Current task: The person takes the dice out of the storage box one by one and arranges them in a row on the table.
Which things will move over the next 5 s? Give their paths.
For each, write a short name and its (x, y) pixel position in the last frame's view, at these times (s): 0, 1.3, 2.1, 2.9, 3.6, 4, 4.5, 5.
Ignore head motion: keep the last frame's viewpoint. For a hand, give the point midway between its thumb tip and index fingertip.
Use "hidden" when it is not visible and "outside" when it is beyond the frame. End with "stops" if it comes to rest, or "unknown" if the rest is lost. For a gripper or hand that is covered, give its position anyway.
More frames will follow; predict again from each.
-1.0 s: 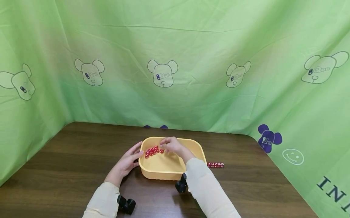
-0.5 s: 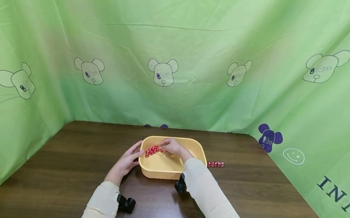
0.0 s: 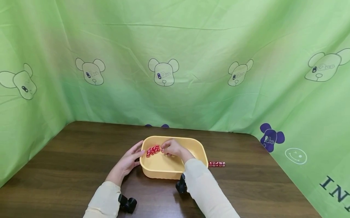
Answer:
red die with white dots: (163, 151) (164, 150) (170, 140) (191, 135) (213, 140) (222, 147) (228, 157) (228, 161)
right hand: (171, 151) (172, 151) (178, 142) (198, 136) (222, 141) (231, 148) (236, 157) (236, 161)

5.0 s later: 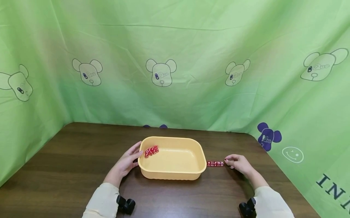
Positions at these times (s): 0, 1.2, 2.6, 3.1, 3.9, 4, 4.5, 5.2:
right hand: (234, 161) (233, 162) (220, 139) (210, 135) (186, 136) (183, 137) (172, 140) (166, 145)

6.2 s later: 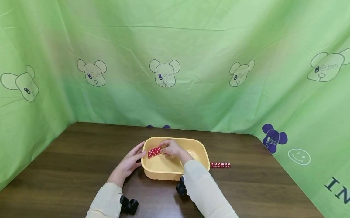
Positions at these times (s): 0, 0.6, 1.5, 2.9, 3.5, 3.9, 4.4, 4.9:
red die with white dots: (160, 151) (160, 151) (159, 152) (159, 154) (169, 148) (177, 145) (188, 143) (200, 141)
right hand: (169, 149) (169, 152) (167, 155) (168, 155) (177, 149) (186, 147) (197, 143) (209, 142)

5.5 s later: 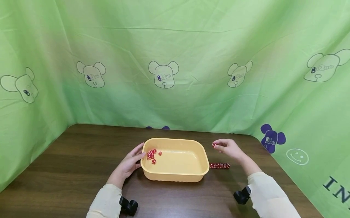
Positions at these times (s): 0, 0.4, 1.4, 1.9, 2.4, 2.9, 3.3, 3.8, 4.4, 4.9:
red die with white dots: (214, 145) (223, 152) (232, 164) stops
right hand: (223, 146) (232, 152) (241, 164) (240, 166) (240, 165) (244, 162) (242, 154) (231, 144) (215, 138) (199, 137)

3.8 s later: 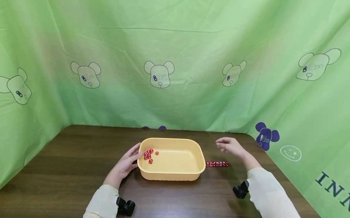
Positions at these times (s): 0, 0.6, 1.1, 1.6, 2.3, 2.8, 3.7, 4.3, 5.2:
right hand: (226, 143) (211, 137) (195, 136) (180, 140) (163, 148) (159, 154) (159, 160) stops

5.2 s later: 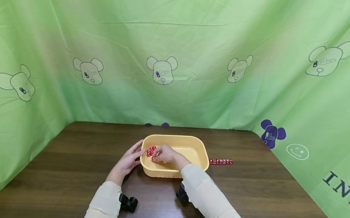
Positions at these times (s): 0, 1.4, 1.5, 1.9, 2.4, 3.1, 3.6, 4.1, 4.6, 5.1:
red die with white dots: (154, 159) (160, 150) (162, 148) (169, 144) (184, 139) (210, 137) (223, 142) (231, 151) (234, 157) (234, 159)
right hand: (163, 160) (169, 152) (171, 150) (178, 145) (193, 140) (220, 138) (233, 142) (240, 151) (243, 157) (242, 159)

